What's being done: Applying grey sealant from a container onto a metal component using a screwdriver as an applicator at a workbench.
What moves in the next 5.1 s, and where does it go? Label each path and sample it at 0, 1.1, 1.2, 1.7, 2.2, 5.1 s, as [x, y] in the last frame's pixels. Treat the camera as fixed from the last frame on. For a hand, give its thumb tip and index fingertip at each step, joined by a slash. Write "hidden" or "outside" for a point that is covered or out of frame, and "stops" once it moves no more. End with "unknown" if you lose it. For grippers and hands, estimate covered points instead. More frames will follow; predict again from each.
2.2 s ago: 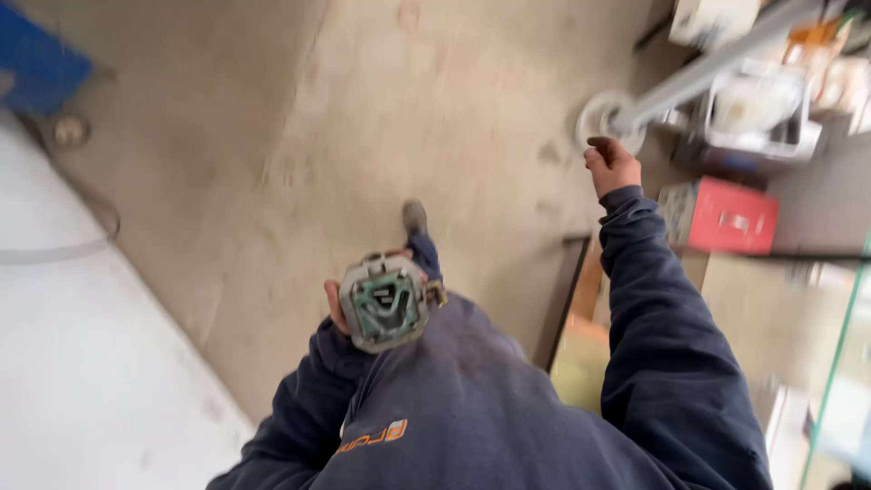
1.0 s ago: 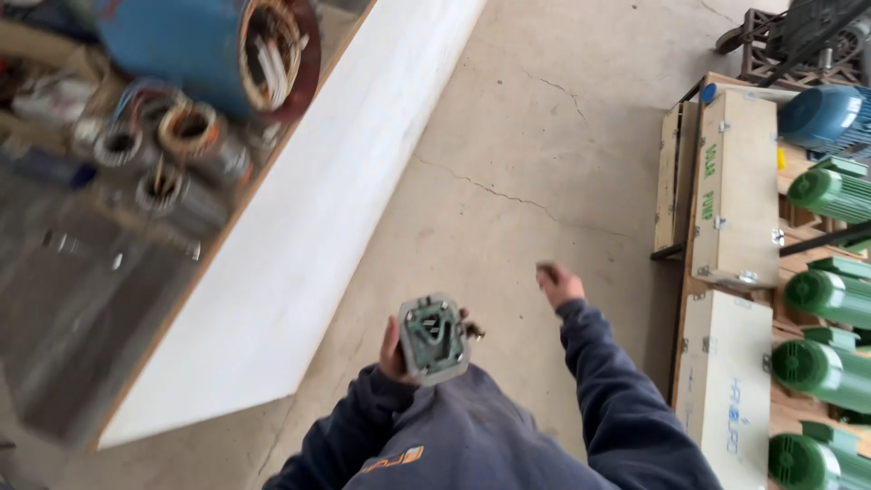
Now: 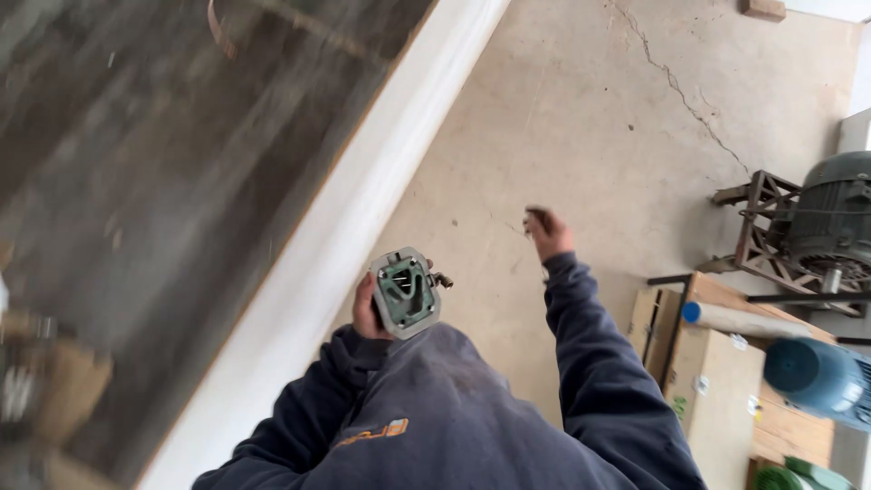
green and grey metal pump housing: [406, 291] outside outside hidden hidden hidden
left hand: [370, 269]/[416, 256] outside outside outside outside outside
right hand: [531, 219]/[529, 209] outside outside outside outside outside

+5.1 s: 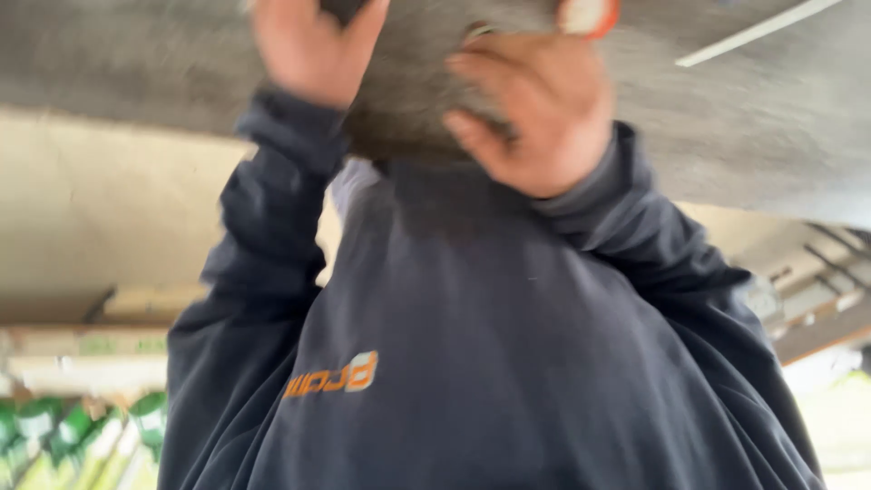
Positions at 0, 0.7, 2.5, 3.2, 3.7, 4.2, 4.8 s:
black jar lid: hidden [479, 158] [638, 50] [638, 50] [638, 50] [638, 50] hidden
small black jar of dark sealant: [340, 8] [458, 151] [393, 36] outside [403, 9] [403, 9] hidden
left hand: [379, 14]/[338, 10] [474, 148]/[460, 116] [410, 59]/outside [429, 27]/outside [421, 63]/outside [144, 269]/[144, 223] [0, 282]/[3, 279]
right hand: [461, 113]/[470, 64] [461, 178]/[500, 116] unknown

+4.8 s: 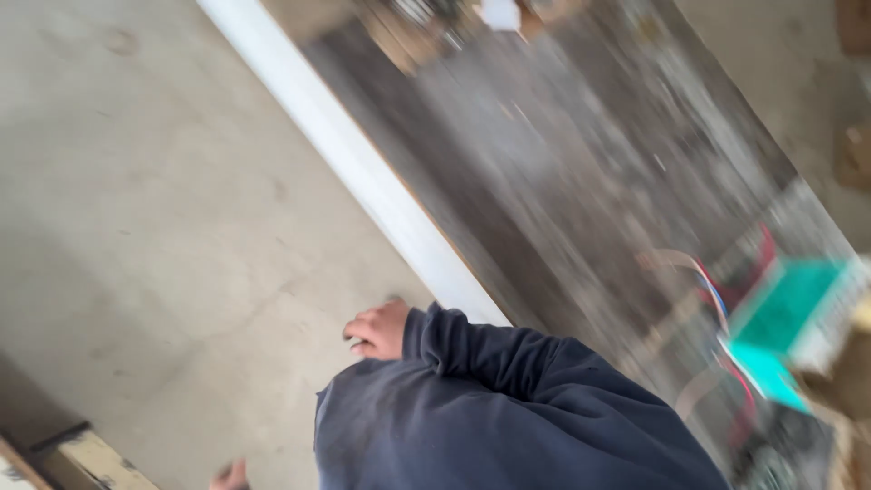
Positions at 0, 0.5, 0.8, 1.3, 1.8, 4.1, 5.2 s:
left hand: [254, 435]/[238, 425] [145, 290]/[140, 289] [20, 17]/[22, 13] outside outside outside outside
right hand: [352, 353]/[349, 340] [173, 172]/[169, 160] [88, 5]/outside outside outside outside outside

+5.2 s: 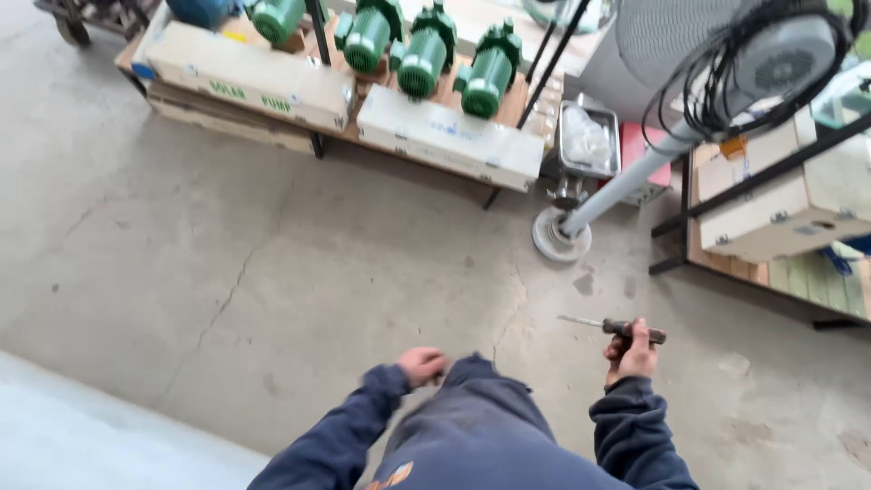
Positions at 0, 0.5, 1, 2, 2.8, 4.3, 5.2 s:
screwdriver with worn orange and black handle: [619, 328] [245, 169] [9, 134] outside outside outside outside
left hand: [445, 360]/[447, 365] [246, 360]/[243, 361] unknown
right hand: [636, 319]/[623, 327] [248, 156]/[254, 165] [15, 117]/[24, 130] outside outside outside outside

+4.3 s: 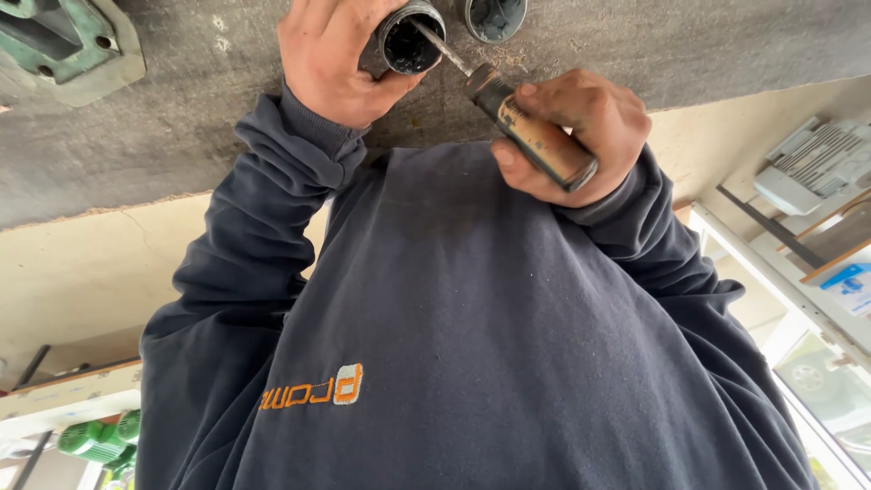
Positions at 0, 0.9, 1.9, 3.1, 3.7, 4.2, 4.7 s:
small black jar of dark sealant: [410, 41] [413, 52] [409, 37] [407, 45] [432, 34] [425, 34] [420, 43]
screwdriver with worn orange and black handle: [504, 106] [521, 60] [526, 44] [531, 60] [570, 66] [540, 43] [523, 58]
left hand: [410, 52]/[400, 2] [410, 67]/[403, 17] [414, 60]/[396, 2] [419, 71]/[406, 32] [432, 70]/[415, 12] [426, 70]/[413, 18] [413, 86]/[410, 31]
right hand: [494, 155]/[539, 107] [540, 97]/[553, 38] [592, 39]/[557, 27] [557, 101]/[571, 29] [599, 125]/[618, 60] [567, 97]/[594, 2] [540, 101]/[551, 29]

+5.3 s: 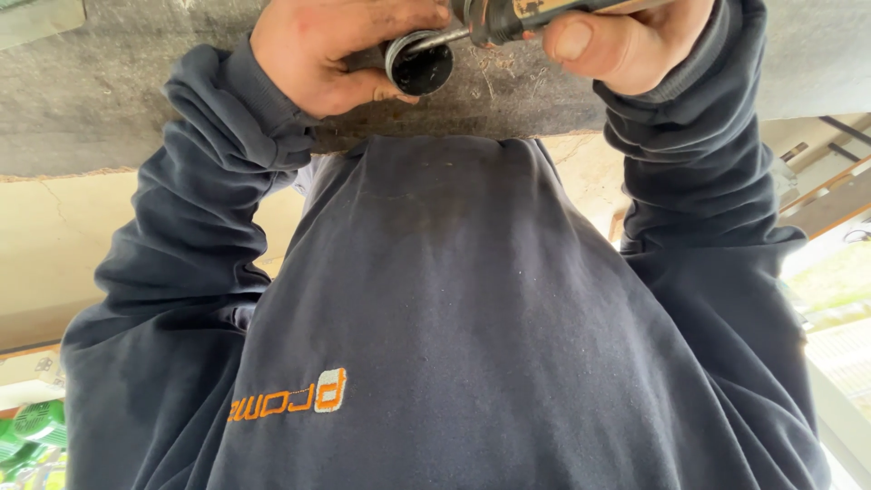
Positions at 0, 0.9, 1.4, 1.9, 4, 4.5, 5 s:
small black jar of dark sealant: [415, 63] [405, 22] outside outside hidden hidden hidden
screwdriver with worn orange and black handle: [597, 30] outside outside outside [352, 97] [346, 100] [356, 132]
left hand: [408, 92]/[425, 16] [406, 63]/outside [399, 24]/outside unknown

